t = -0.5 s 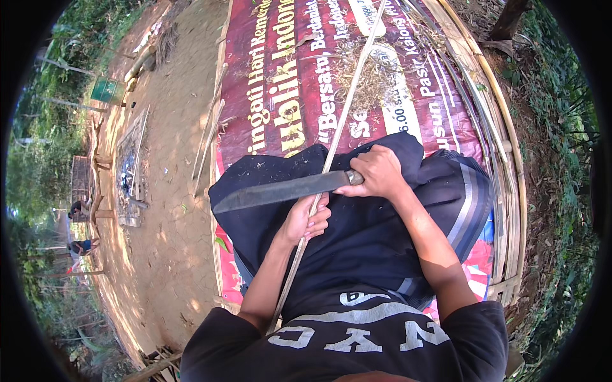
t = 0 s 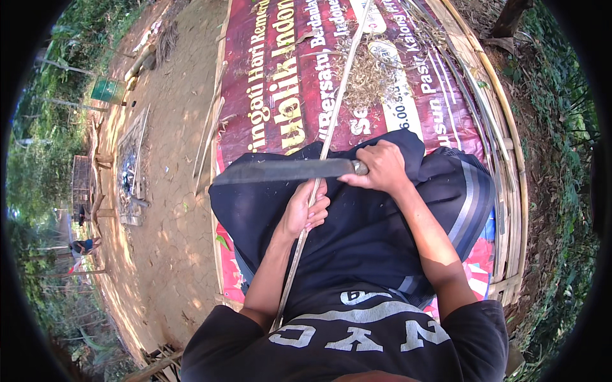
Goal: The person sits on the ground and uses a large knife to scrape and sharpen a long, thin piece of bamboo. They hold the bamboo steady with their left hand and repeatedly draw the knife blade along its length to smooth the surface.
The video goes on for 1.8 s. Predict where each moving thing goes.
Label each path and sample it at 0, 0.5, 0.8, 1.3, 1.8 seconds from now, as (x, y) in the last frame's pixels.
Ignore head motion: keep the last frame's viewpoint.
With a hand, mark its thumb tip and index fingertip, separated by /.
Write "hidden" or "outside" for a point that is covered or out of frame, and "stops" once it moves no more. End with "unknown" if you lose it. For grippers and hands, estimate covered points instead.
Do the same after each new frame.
large knife with wooden handle: (292, 170) (305, 137) (290, 172) (314, 123) (319, 114)
right hand: (343, 174)/(366, 161) (347, 154)/(373, 148) (341, 170)/(364, 157) (351, 152)/(376, 146) (356, 141)/(379, 140)

